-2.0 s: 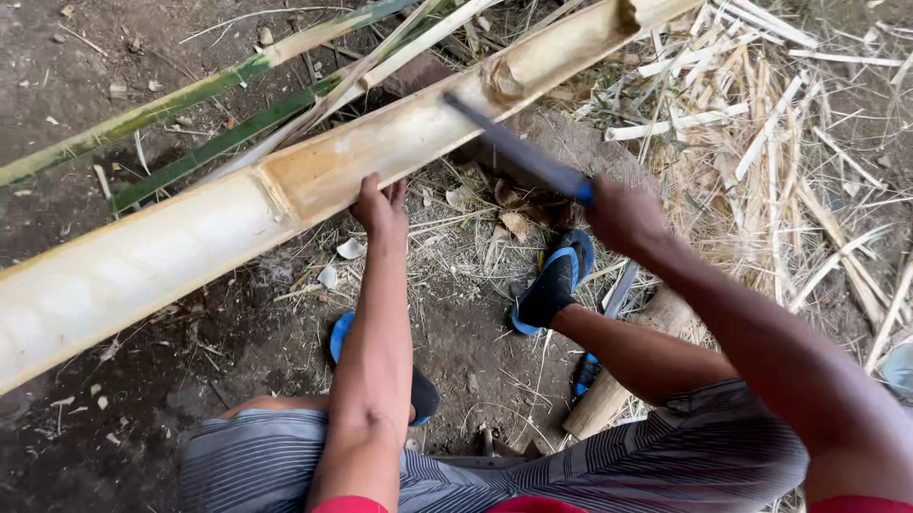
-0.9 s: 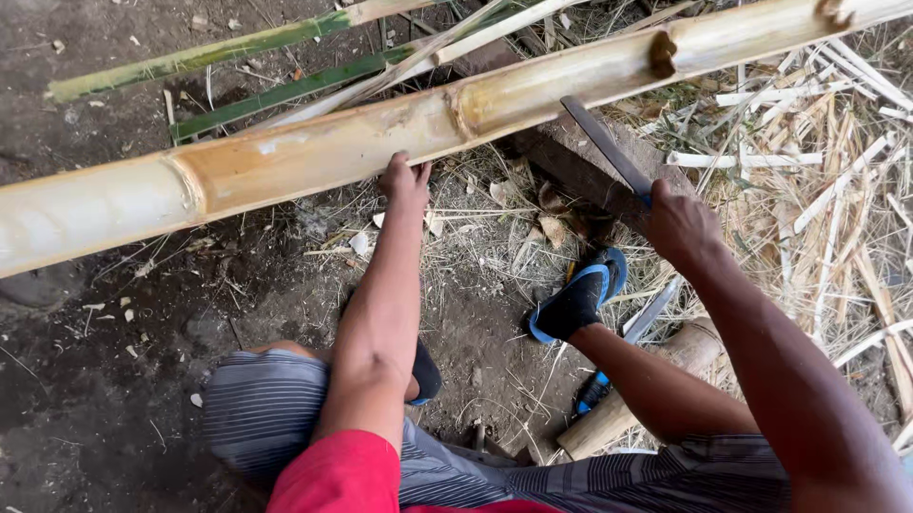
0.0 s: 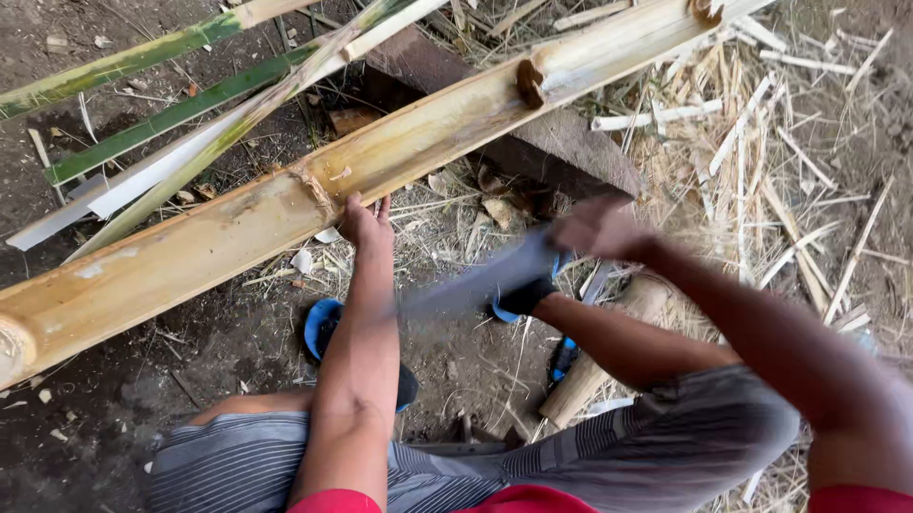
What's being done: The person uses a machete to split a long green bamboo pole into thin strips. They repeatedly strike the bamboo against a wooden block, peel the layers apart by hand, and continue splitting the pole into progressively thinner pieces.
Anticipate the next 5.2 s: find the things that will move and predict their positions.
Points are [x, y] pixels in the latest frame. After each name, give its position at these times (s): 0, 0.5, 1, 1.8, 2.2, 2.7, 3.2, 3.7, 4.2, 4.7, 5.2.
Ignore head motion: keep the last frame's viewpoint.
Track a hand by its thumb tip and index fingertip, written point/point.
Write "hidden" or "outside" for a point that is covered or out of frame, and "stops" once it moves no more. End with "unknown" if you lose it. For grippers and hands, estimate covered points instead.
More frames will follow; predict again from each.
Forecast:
machete with blue handle: [492, 278] [437, 253] [449, 252] [537, 212] [697, 159] [650, 142] [487, 317] [655, 174] [769, 146] [478, 311] [628, 187]
long green split bamboo pole: [335, 178] [339, 184] [345, 181] [357, 201] [363, 197] [362, 206] [367, 199] [356, 198] [358, 214] [337, 209] [345, 195]
left hand: [357, 193]/[350, 196] [367, 197]/[362, 199] [368, 199]/[366, 199] [373, 201]/[367, 192] [375, 201]/[368, 189] [377, 203]/[374, 193] [379, 204]/[371, 191] [370, 204]/[361, 195] [370, 206]/[367, 198] [366, 211]/[364, 208] [463, 195]/[466, 192]
right hand: [545, 244]/[547, 228] [537, 269]/[540, 254] [547, 248]/[559, 253] [615, 230]/[621, 221] [715, 181]/[722, 167] [708, 182]/[720, 194] [604, 270]/[597, 252] [716, 210]/[726, 213] [749, 167]/[742, 148] [591, 212]/[600, 215] [664, 241]/[685, 244]

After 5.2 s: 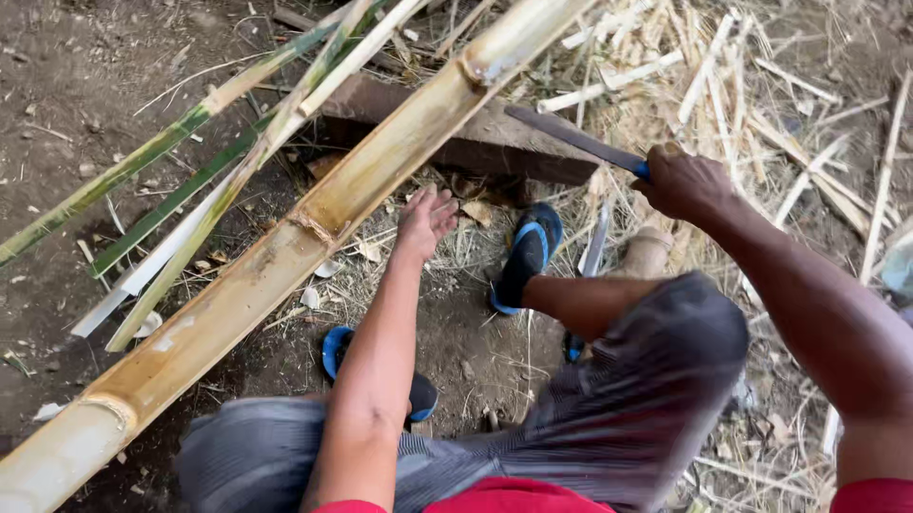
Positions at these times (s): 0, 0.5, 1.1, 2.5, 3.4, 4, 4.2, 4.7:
machete with blue handle: [588, 143] [613, 227] stops
long green split bamboo pole: [321, 221] [321, 221] [365, 185] hidden hidden hidden hidden hidden
left hand: [426, 192]/[432, 188] [490, 194]/[486, 183] [413, 166]/[413, 164] outside unknown
right hand: [633, 186]/[658, 184] [590, 256]/[614, 259] [550, 104]/[550, 107] outside unknown

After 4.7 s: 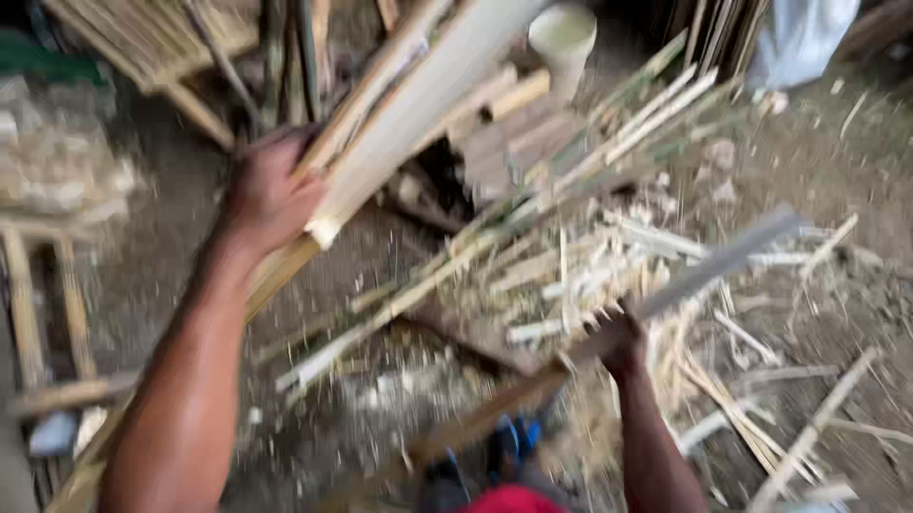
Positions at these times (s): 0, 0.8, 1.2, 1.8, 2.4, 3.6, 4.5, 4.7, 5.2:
long green split bamboo pole: [307, 221] [439, 324] [452, 320] [455, 300] [340, 318] [402, 283] [434, 247] [470, 276] [506, 290]
wide bamboo strip: [514, 396] [437, 392] stops
wide bamboo strip: hidden hidden hidden [549, 320] [490, 357] [452, 388] stops
thin bamboo strip: hidden hidden hidden hidden hidden [518, 309] [600, 345] [602, 340] outside
left hand: [301, 146]/[302, 138] [496, 260]/[492, 273] [545, 259]/[523, 245] [521, 263]/[512, 224] [406, 300]/[409, 254] [489, 237]/[471, 239] [502, 216]/[483, 223] [540, 251]/[518, 259] [541, 275]/[525, 268]
right hand: [624, 305]/[613, 292] [634, 257]/[566, 214] [595, 228]/[586, 228] [610, 287]/[615, 291] [581, 301]/[567, 294] [549, 274]/[544, 295] [690, 326]/[669, 326] [678, 319]/[655, 313] outside

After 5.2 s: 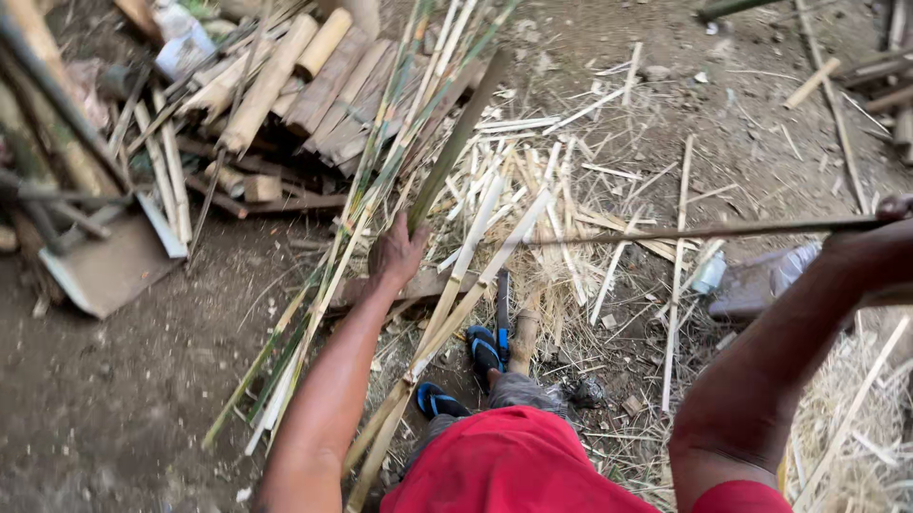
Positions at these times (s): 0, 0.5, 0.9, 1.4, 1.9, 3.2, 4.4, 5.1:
machete with blue handle: [502, 313] [502, 313] [502, 313] [502, 313] [476, 275] [362, 156] [479, 237] [469, 215]
long green split bamboo pole: [399, 249] [418, 209] [455, 249] [390, 281] [401, 264] [318, 100] [367, 152] [400, 203]
thin bamboo strip: [756, 229] [878, 280] [609, 186] stops
left hand: [422, 219]/[407, 221] [448, 184]/[437, 187] [539, 125]/[523, 93] [388, 300]/[389, 304] [411, 254]/[405, 256] [339, 67]/[331, 51] [390, 113]/[394, 139] [394, 183]/[402, 199]
right hand: [763, 201]/[748, 194] [745, 290]/[736, 283] [452, 244]/[438, 259] [434, 177]/[428, 179] [476, 281]/[479, 290] [377, 211]/[381, 211] [455, 259]/[462, 272] [411, 189]/[406, 199]

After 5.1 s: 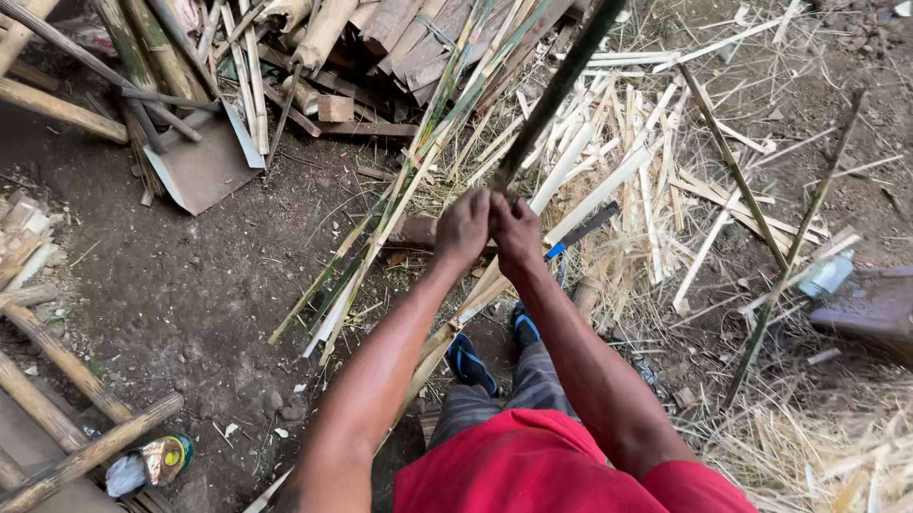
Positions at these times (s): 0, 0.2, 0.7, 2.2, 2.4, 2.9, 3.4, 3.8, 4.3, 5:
long green split bamboo pole: [482, 214] [493, 195] [523, 186] [401, 146] [420, 157] [419, 196] [451, 201] [481, 194] [495, 184] [559, 194]
thin bamboo strip: hidden hidden hidden [667, 311] [675, 287] [643, 287] [734, 352] [900, 445] [760, 346] [827, 315]
left hand: [478, 194]/[485, 208] [510, 164]/[506, 175] [565, 165]/[535, 172] [411, 157]/[416, 149] [424, 172]/[431, 171] [430, 198]/[427, 199] [456, 215]/[457, 212] [497, 204]/[497, 206] [515, 207]/[515, 211] [580, 210]/[575, 202]
right hand: [498, 196]/[490, 205] [517, 194]/[507, 195] [546, 217]/[520, 212] outside outside [798, 153]/[744, 130] outside/[875, 311] outside [681, 364]/[672, 358] [635, 208]/[653, 156]

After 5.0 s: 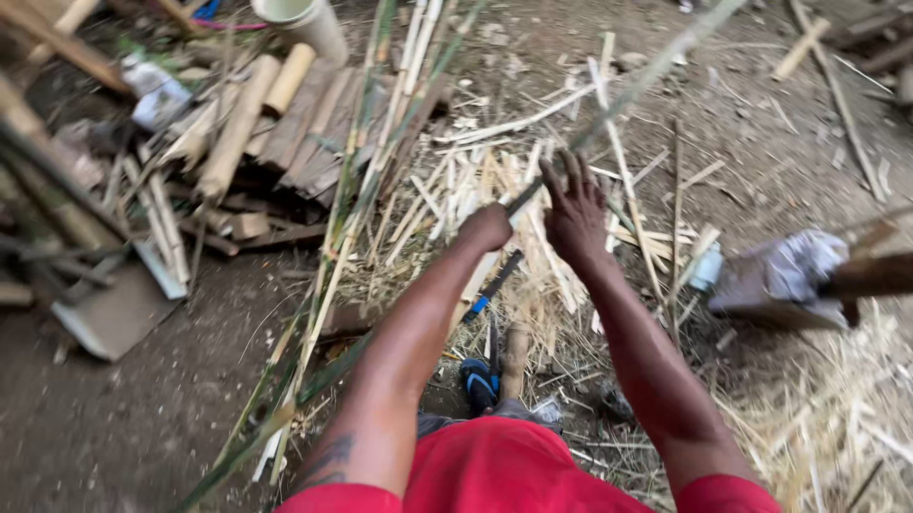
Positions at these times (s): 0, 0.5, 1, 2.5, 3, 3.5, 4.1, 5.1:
long green split bamboo pole: [492, 228] [417, 285] [475, 196] [295, 356] [342, 304] stops
wide bamboo strip: [417, 357] [417, 357] [417, 357] [417, 357] [396, 371] [382, 315] [321, 274] [283, 345]
left hand: [505, 230]/[500, 225] [501, 281]/[498, 278] [468, 257]/[465, 242] [317, 369]/[296, 355] [398, 403]/[395, 404] [376, 319]/[375, 315] [397, 221]/[399, 233] [361, 224]/[363, 233]
right hand: [546, 215]/[545, 167] [529, 275]/[536, 274] [467, 207]/[474, 212] [363, 288]/[362, 283] [454, 311]/[470, 312] [439, 300]/[436, 288] [424, 230]/[415, 227] [422, 223]/[402, 228]

